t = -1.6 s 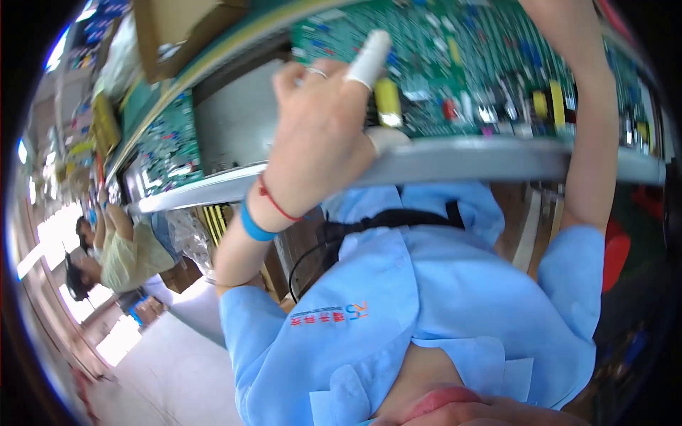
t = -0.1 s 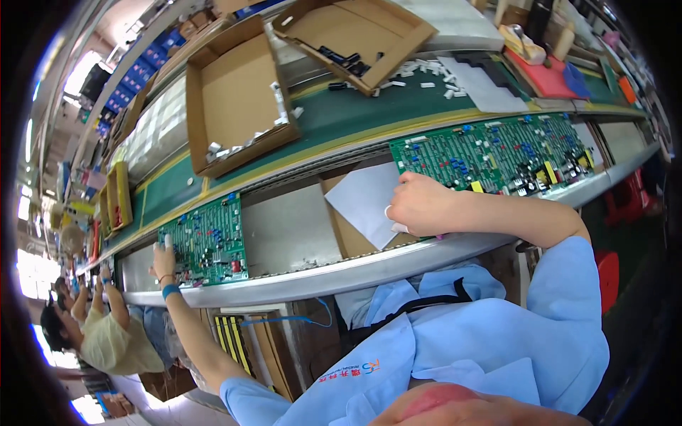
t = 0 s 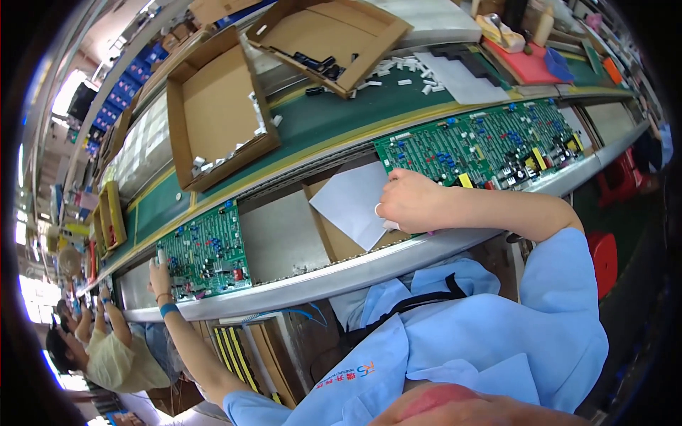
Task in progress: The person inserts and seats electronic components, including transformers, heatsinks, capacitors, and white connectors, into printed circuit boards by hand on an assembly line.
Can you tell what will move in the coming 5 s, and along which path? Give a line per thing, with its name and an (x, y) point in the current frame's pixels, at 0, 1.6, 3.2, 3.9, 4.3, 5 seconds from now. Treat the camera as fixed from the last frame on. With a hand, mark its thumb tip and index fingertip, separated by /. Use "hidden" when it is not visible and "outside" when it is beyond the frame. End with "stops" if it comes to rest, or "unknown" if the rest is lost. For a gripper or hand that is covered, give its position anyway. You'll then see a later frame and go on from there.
green circuit board with yellow transformer: (432, 158) (525, 131) stops
green circuit board: (218, 248) (381, 188) stops
green circuit board: (177, 264) (299, 206) stops
right hand: (399, 218)/(403, 213) (469, 125)/(473, 122) (390, 97)/(385, 90) (397, 95)/(389, 93) (396, 93)/(393, 90) (357, 145)/(356, 143)

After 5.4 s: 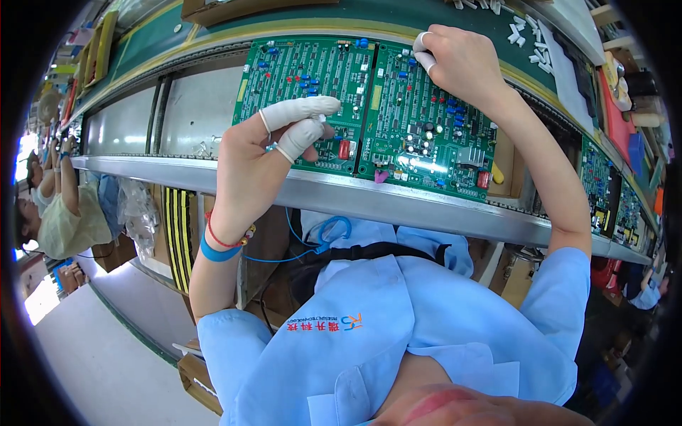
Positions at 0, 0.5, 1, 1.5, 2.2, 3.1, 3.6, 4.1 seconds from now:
white connector: (320, 117) (375, 144) (362, 149) (378, 149) stops
left hand: (315, 124)/(328, 102) (370, 148)/(357, 158) (363, 148)/(347, 155) (460, 9)/outside (465, 18)/(459, 6) (464, 6)/outside unknown
right hand: (427, 51)/(427, 50) (485, 23)/(485, 14) (490, 25)/(487, 17) (502, 34)/(497, 30) (507, 31)/(498, 24) (502, 32)/(499, 24) outside (275, 31)/(273, 20)

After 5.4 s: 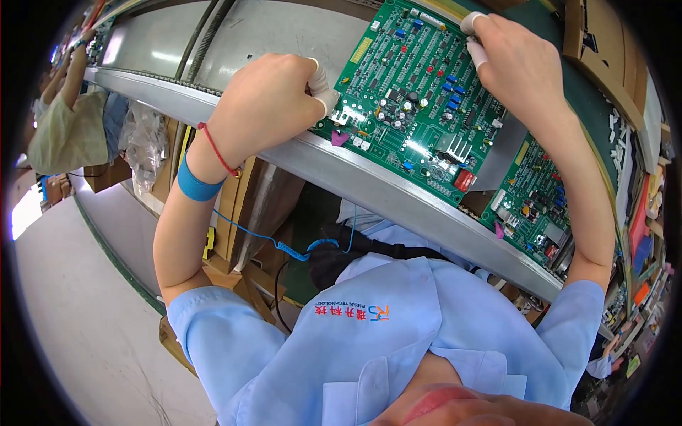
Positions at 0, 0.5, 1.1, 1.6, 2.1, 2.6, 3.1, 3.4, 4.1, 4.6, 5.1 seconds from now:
small black transformer: hidden hidden hidden hidden hidden hidden hidden (635, 185) (573, 216) (524, 204) (523, 200)
left hand: (325, 96)/(305, 94) (301, 89)/(289, 89) (112, 101)/(110, 62) (108, 160)/(102, 145) (242, 5)/outside (150, 153)/(145, 146) (196, 82)/(192, 70) outside outside unknown
right hand: (476, 41)/(474, 27) (582, 102)/(584, 91) (631, 207)/(639, 200) (627, 192)/(635, 181) (625, 188)/(632, 180) (629, 181)/(634, 174) (642, 182)/(644, 173) (642, 188)/(639, 171) (570, 227)/(572, 206) (521, 215)/(529, 203) (529, 213)/(533, 199)

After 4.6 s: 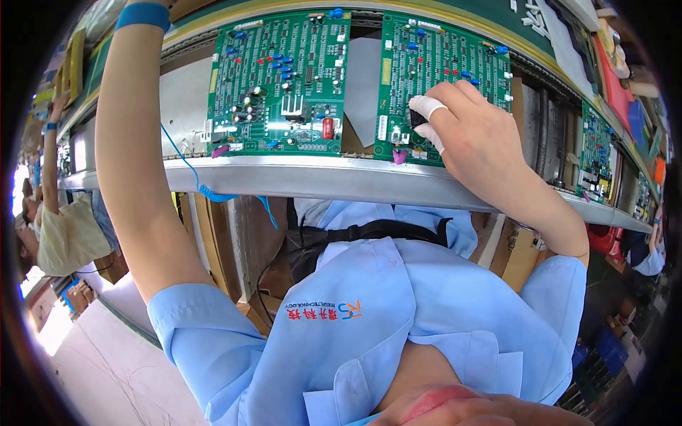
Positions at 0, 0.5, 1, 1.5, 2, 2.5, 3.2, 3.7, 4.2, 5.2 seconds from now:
small black transformer: hidden hidden hidden hidden hidden hidden hidden hidden (522, 82) (514, 97)
small metal heatsink: hidden hidden outside outside (391, 111) (396, 117) (397, 124) hidden hidden hidden
left hand: outside outside outside (332, 8)/outside (372, 122)/(385, 101) (379, 121)/(391, 109) (384, 126)/(390, 116) (171, 314)/(96, 262) outside outside
right hand: (429, 131)/(426, 112) (442, 125)/(435, 108) (505, 100)/(496, 74) (498, 96)/(494, 74) (504, 95)/(503, 72) (505, 101)/(501, 80) (505, 95)/(509, 77) (503, 80)/(503, 61) (505, 77)/(507, 65) (504, 113)/(501, 84)

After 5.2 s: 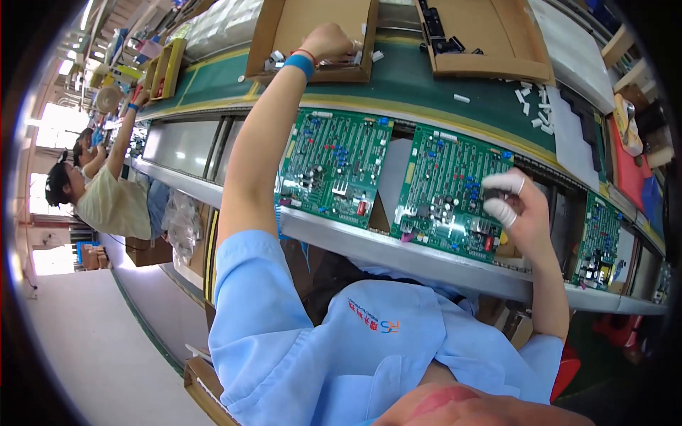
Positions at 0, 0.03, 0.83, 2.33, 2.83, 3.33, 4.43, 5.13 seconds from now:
small black transformer: (493, 196) (495, 194) (306, 160) (292, 179) (292, 179) (292, 179) (292, 179) hidden
black cylindrical capacitors: hidden hidden hidden hidden hidden (486, 29) (531, 102) (506, 187)
left hand: (346, 50)/(335, 49) (344, 46)/(336, 44) (242, 101)/(242, 105) (274, 177)/(278, 168) (277, 182)/(283, 175) (276, 182)/(286, 174) (175, 176)/(173, 166) (341, 137)/(347, 110)
right hand: (487, 209)/(488, 186) (489, 205)/(489, 182) (316, 167)/(312, 152) (485, 34)/(486, 15) unknown

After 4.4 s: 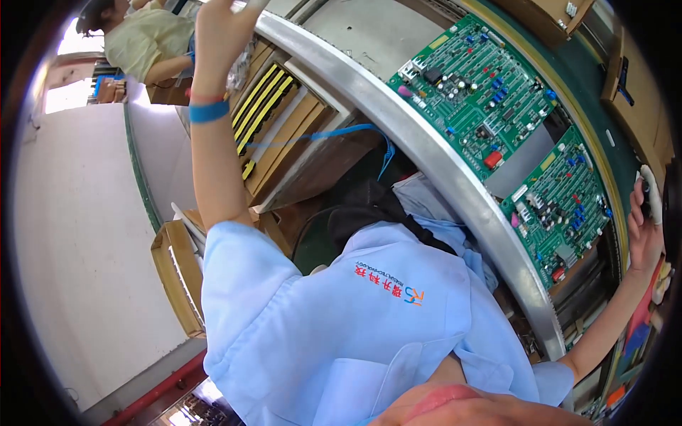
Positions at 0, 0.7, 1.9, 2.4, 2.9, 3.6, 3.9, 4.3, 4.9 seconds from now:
cardboard tray of black capacitors: (641, 101) (641, 101) (641, 101) (641, 101) (629, 138) hidden hidden hidden hidden
black cylindrical capacitors: (645, 197) (604, 246) (587, 263) (588, 257) (592, 243) (613, 227) (609, 223) (600, 230) (596, 234)
left hand: outside (534, 85)/(556, 68) (539, 7)/outside (567, 69)/(576, 62) (626, 120)/(635, 109) unknown
right hand: (648, 193)/(641, 167) (616, 244)/(605, 230) (599, 261)/(588, 249) (596, 259)/(588, 244) (601, 249)/(595, 232) (618, 234)/(614, 217) (612, 226)/(609, 211) (604, 237)/(603, 220) (599, 240)/(597, 223)

